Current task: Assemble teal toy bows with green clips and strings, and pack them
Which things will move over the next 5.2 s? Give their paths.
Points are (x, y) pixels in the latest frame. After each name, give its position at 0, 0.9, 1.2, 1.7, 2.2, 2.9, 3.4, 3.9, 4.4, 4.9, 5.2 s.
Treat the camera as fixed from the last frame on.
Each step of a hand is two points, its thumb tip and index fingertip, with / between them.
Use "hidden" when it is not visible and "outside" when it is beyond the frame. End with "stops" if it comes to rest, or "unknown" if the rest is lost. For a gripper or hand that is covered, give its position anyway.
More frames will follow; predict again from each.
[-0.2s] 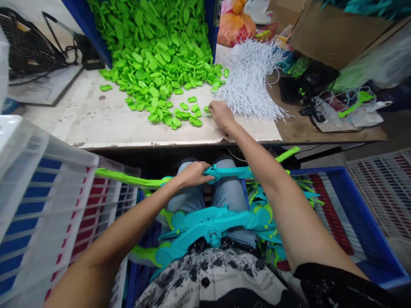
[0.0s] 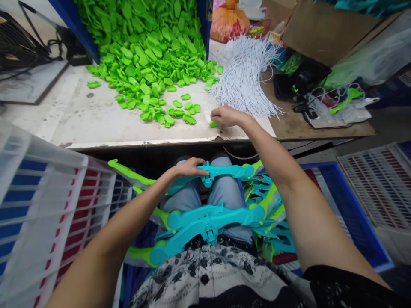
teal toy bow with green limbs: (207, 174) (209, 175) (208, 174) (208, 173) (199, 171) (198, 170) (203, 172) (207, 172) (209, 171) stops
white bow string: hidden hidden hidden hidden hidden (248, 94) (280, 156) (281, 157) (279, 158) (277, 160) (275, 160)
small green plastic clip: hidden hidden hidden hidden (199, 170) (198, 169) (203, 171) (207, 170) (209, 170) (210, 170) (212, 169)
small green plastic clip: (214, 124) (210, 177) (210, 176) hidden hidden hidden hidden hidden hidden hidden hidden
left hand: (210, 174)/(208, 169) (208, 171)/(210, 170) (212, 177)/(206, 172) (206, 176)/(206, 167) (198, 181)/(207, 167) (198, 180)/(205, 168) (248, 186)/(249, 184) (274, 170)/(271, 174) (277, 167)/(274, 170) (281, 171)/(279, 171) (293, 182)/(290, 183)
right hand: (213, 117)/(211, 120) (212, 185)/(207, 180) (208, 182)/(209, 170) (218, 167)/(216, 159) (262, 121)/(258, 120) (248, 92)/(246, 94) (287, 179)/(286, 178) (286, 181)/(285, 182) (290, 177)/(287, 176) stops

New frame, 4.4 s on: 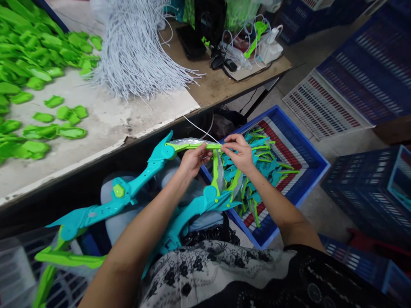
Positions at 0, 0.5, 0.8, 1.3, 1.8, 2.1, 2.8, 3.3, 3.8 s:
teal toy bow with green limbs: (119, 192) (118, 192) (116, 193) (124, 188) (124, 197) (143, 185) (145, 179) (147, 180) hidden
white bow string: (205, 133) (203, 136) (201, 137) (192, 167) (91, 240) (70, 293) (114, 218) (99, 224) (110, 210)
small green plastic clip: (119, 191) (117, 191) (116, 191) (121, 185) (122, 194) (142, 182) hidden hidden hidden
left hand: (208, 143)/(209, 147) (211, 147)/(211, 147) (225, 153)/(225, 153) (146, 190)/(151, 193) outside outside (21, 245)/(35, 241) outside outside
right hand: (222, 148)/(220, 148) (222, 152)/(218, 151) (222, 151)/(218, 151) (223, 152)/(227, 133) (201, 146)/(202, 134) (113, 225)/(97, 214) (113, 196)/(97, 189) (117, 199)/(101, 194) unknown

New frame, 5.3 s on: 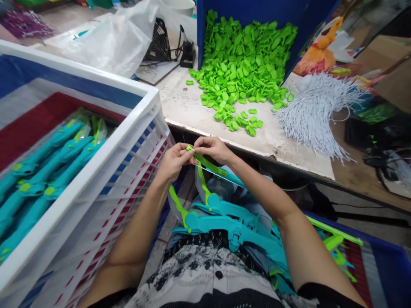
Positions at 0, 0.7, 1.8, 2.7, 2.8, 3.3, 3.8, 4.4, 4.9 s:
teal toy bow with green limbs: (252, 188) (238, 199) (262, 204) (266, 203) (266, 201) (266, 189) (53, 9) (52, 215) (81, 222)
white bow string: (239, 185) (245, 182) (276, 202) (282, 204) (284, 198) (294, 195) hidden outside (32, 224)
small green plastic clip: hidden hidden hidden hidden hidden hidden (25, 1) (45, 217) (79, 223)
left hand: (196, 151)/(193, 149) (194, 148)/(199, 150) (186, 145)/(186, 147) (203, 144)/(204, 144) (203, 139)/(203, 135) (250, 179)/(256, 172) (34, 84)/outside (29, 237)/(21, 227) (56, 243)/(55, 235)
right hand: (195, 150)/(196, 150) (205, 125)/(206, 127) (188, 147)/(184, 143) (214, 141)/(211, 144) (233, 161)/(232, 161) (256, 187)/(259, 169) (263, 184)/(265, 174) unknown

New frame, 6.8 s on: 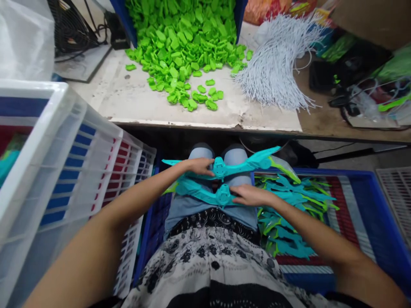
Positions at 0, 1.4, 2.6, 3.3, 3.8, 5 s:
teal toy bow with green limbs: (219, 168) (220, 159) stops
teal toy bow with green limbs: (223, 196) (221, 189) (221, 189) (221, 189) (221, 189) (222, 184)
small green plastic clip: hidden (239, 113) (224, 159) (219, 161) (220, 158) (220, 157)
small green plastic clip: (211, 105) (211, 105) (211, 105) (211, 105) (212, 104) (228, 113)
left hand: (214, 175)/(215, 167) (222, 165)/(220, 146) (226, 149)/(224, 151) (225, 155)/(223, 154) (221, 161)/(221, 158) (221, 184)/(219, 181)
right hand: (232, 202)/(228, 195) (233, 109)/(230, 102) (226, 160)/(225, 155) (219, 164)/(218, 148) (215, 107)/(213, 107) (227, 118)/(222, 113)

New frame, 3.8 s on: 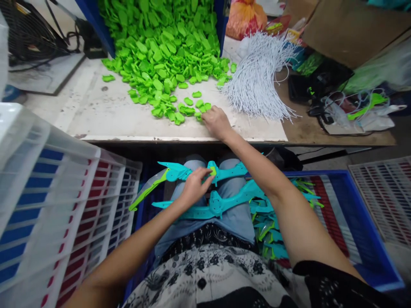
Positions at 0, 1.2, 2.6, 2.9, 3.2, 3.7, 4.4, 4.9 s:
teal toy bow with green limbs: (216, 204) (216, 199) (217, 202) (215, 209) (211, 215) stops
small green plastic clip: (200, 117) (217, 127) (218, 204) hidden hidden hidden hidden hidden
small green plastic clip: hidden hidden hidden hidden (203, 110) (222, 122) (237, 118) (237, 124)
left hand: (213, 176)/(213, 172) (215, 200)/(213, 195) (224, 207)/(218, 201) (212, 218)/(218, 207) (216, 232)/(219, 208) (223, 228)/(219, 202) (218, 217)/(219, 201) (216, 213)/(219, 198)
right hand: (203, 120)/(201, 120) (217, 131)/(211, 126) (215, 213)/(216, 187) (223, 196)/(216, 190) (202, 111)/(203, 111) (222, 123)/(223, 126) (239, 122)/(236, 114) (236, 129)/(234, 121)

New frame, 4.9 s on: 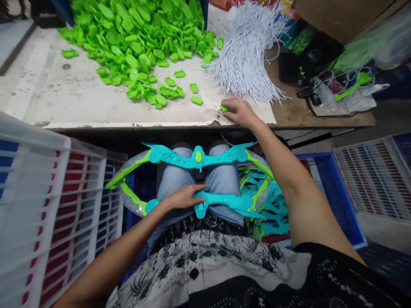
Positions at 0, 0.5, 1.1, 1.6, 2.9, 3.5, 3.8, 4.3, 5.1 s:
teal toy bow with green limbs: (198, 157) (198, 157) (198, 157) (198, 157) (201, 166) stops
small green plastic clip: (224, 108) (207, 201) (202, 206) (201, 206) hidden hidden hidden hidden hidden
small green plastic clip: (196, 100) (196, 100) (196, 100) (196, 100) (203, 157) (204, 167) (203, 167) (203, 170) (204, 171)
left hand: (205, 199)/(208, 185) (203, 194)/(207, 187) (203, 203)/(206, 186) (204, 199)/(206, 188) (202, 158)/(200, 163) (206, 164)/(201, 163) stops
right hand: (224, 113)/(220, 104) (206, 204)/(203, 195) (199, 211)/(204, 200) (200, 205)/(200, 186) (204, 158)/(200, 154) (203, 171)/(203, 162) (202, 172)/(203, 162) (202, 172)/(202, 153) (201, 174)/(203, 156)

